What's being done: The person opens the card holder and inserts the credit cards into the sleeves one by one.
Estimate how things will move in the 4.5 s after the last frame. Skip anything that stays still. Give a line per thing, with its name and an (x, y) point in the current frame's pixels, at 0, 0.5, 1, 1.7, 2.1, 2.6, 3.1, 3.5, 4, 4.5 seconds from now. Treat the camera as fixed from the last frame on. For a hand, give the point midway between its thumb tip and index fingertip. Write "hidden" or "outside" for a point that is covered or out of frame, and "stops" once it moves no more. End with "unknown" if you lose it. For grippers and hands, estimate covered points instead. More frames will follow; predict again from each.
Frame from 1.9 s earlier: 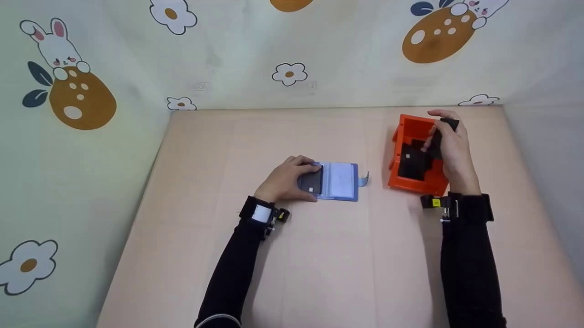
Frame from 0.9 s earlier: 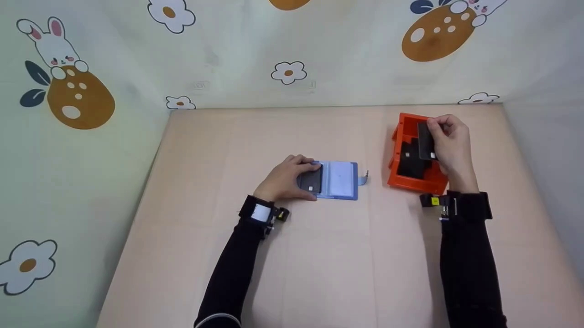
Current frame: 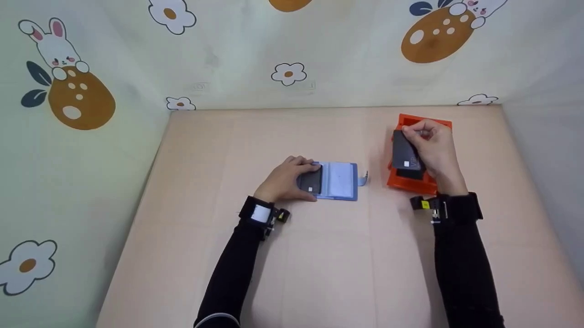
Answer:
black credit card: (406, 150) (388, 152) (374, 159) (345, 174) (343, 173) (342, 172) (334, 167) (321, 156) (309, 150) (311, 152)
left hand: (315, 186) (315, 186) (322, 175) (340, 180) (338, 181) (335, 179) (329, 174) (318, 163) (306, 154) (309, 154)
right hand: (399, 132) (387, 135) (370, 143) (340, 159) (338, 160) (337, 160) (340, 157) (335, 178) (339, 184) (339, 184)

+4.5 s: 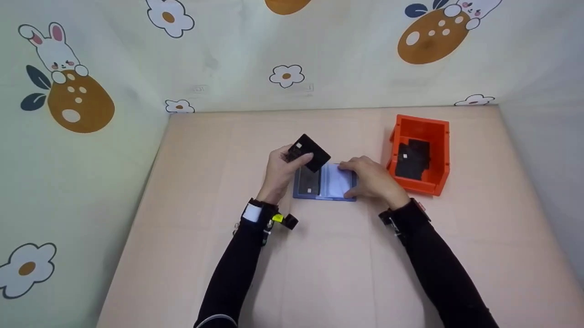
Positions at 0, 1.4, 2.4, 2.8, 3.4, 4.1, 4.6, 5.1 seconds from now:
black credit card: (309, 153) (317, 172) (322, 179) (327, 179) (330, 179) (332, 179) stops
left hand: (308, 155) (310, 174) (315, 181) (320, 179) (323, 176) (325, 175) (328, 176) (334, 184)

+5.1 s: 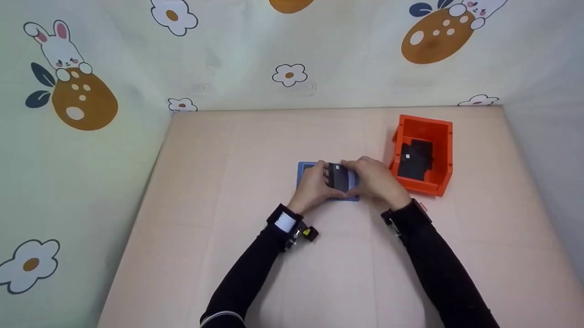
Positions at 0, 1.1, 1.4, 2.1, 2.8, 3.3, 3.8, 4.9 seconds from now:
left hand: (336, 184) (335, 185) (335, 187) (320, 186) stops

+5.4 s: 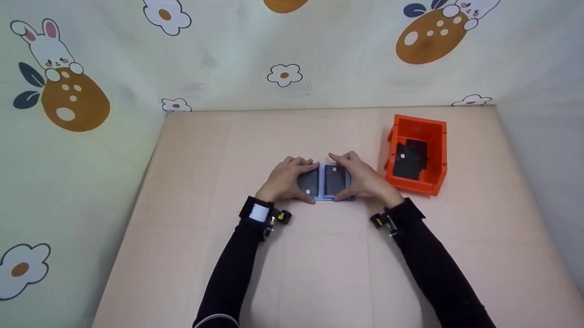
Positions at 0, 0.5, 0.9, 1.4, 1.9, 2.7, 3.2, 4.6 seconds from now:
black credit card: (335, 180) (334, 180) (332, 181) (325, 180) (310, 177) hidden hidden hidden
black credit card: (407, 162) (407, 162) (407, 162) (407, 162) (407, 162) (407, 162) (407, 162) (415, 143)
right hand: (328, 179) (329, 177) (328, 177) (326, 171) (319, 179) (339, 181) (404, 134) (412, 135)

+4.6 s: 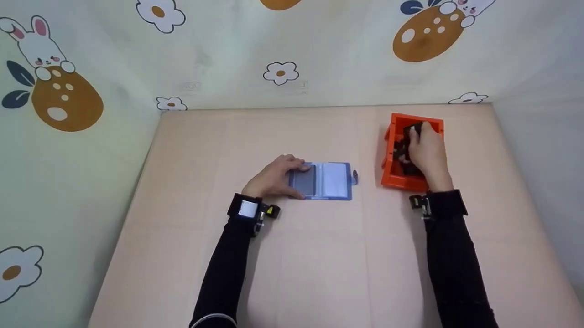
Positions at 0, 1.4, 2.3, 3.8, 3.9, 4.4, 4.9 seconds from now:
black credit card: (412, 141) (405, 128) (346, 147) (328, 175) (325, 178) (317, 180) (310, 180)
right hand: (409, 134) (404, 119) (344, 145) (326, 174) (324, 176) (319, 177) (313, 180)

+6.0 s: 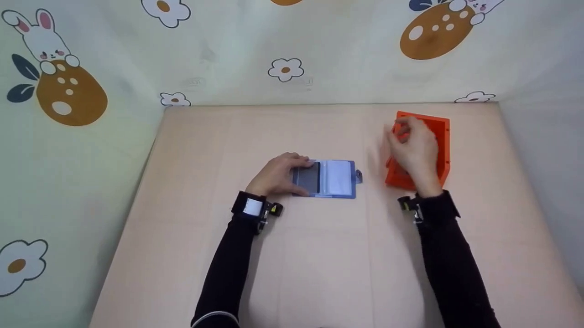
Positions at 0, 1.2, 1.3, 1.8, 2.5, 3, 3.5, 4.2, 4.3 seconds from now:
black credit card: hidden (413, 150) (414, 150) (414, 130) (389, 136) (337, 159) (314, 158) (319, 171) (321, 173)
left hand: (308, 182) (308, 183) (308, 183) (308, 183) (310, 172) (325, 162) (306, 163) (310, 174) (311, 175)
right hand: (384, 132) (425, 144) (426, 143) (419, 121) (391, 128) (344, 156) (333, 173) (339, 182) (339, 181)

